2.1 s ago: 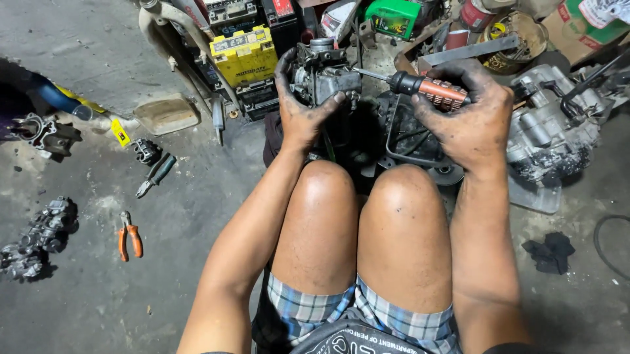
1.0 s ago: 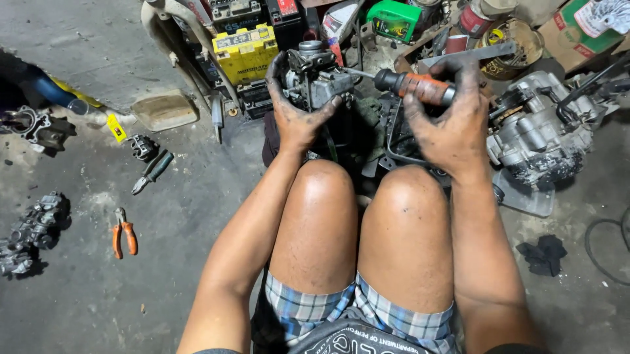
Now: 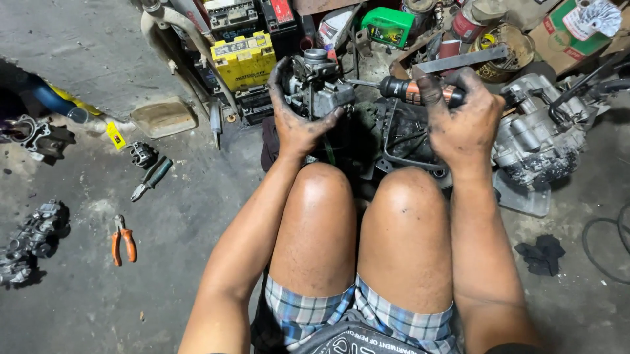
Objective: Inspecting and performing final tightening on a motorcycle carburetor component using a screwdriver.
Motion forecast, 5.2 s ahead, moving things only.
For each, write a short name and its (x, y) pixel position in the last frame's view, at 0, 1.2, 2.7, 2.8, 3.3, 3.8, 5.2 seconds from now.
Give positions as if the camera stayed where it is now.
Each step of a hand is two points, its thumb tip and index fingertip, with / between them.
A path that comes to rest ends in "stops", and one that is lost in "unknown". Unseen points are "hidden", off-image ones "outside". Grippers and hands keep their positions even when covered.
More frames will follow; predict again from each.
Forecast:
right hand: (423, 81)/(440, 93) (419, 85)/(439, 88) (419, 92)/(443, 84) (422, 98)/(436, 80) (423, 96)/(448, 82) (428, 93)/(444, 75) (422, 102)/(452, 74)

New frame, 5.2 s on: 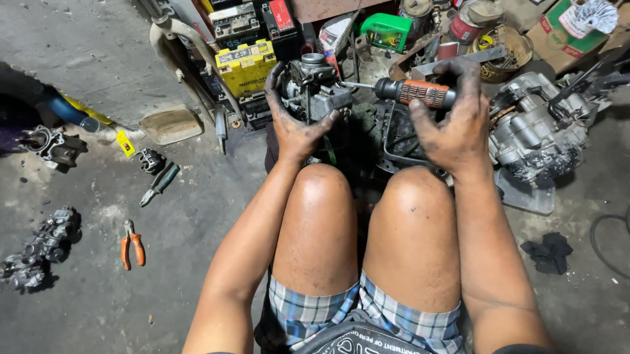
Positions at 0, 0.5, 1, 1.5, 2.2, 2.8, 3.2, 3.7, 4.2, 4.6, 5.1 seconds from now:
metal carburetor: (315, 89) (315, 90) (313, 89) (314, 90) (313, 90) (315, 81) (364, 75) (364, 76) (368, 76) (368, 75) (355, 72)
orange and black screwdriver: (401, 90) (402, 94) (401, 93) (403, 94) (400, 93) (515, 71) (425, 111) (432, 102) (441, 90) (451, 78) (417, 86)
left hand: (333, 110)/(279, 68) (334, 111)/(279, 67) (331, 111)/(275, 68) (331, 111)/(276, 68) (330, 111)/(275, 70) (304, 95)/(278, 69) (343, 62)/(342, 58) (343, 67)/(341, 70) (350, 69)/(364, 61) (354, 68)/(353, 64) (360, 73)/(316, 95)
right hand: (415, 97)/(442, 70) (422, 92)/(435, 92) (414, 92)/(436, 91) (421, 101)/(438, 72) (411, 100)/(431, 84) (495, 69)/(509, 61) (423, 125)/(432, 127) (410, 145)/(404, 125) (422, 130)/(412, 113) (418, 83)/(418, 75) (385, 85)/(389, 74)

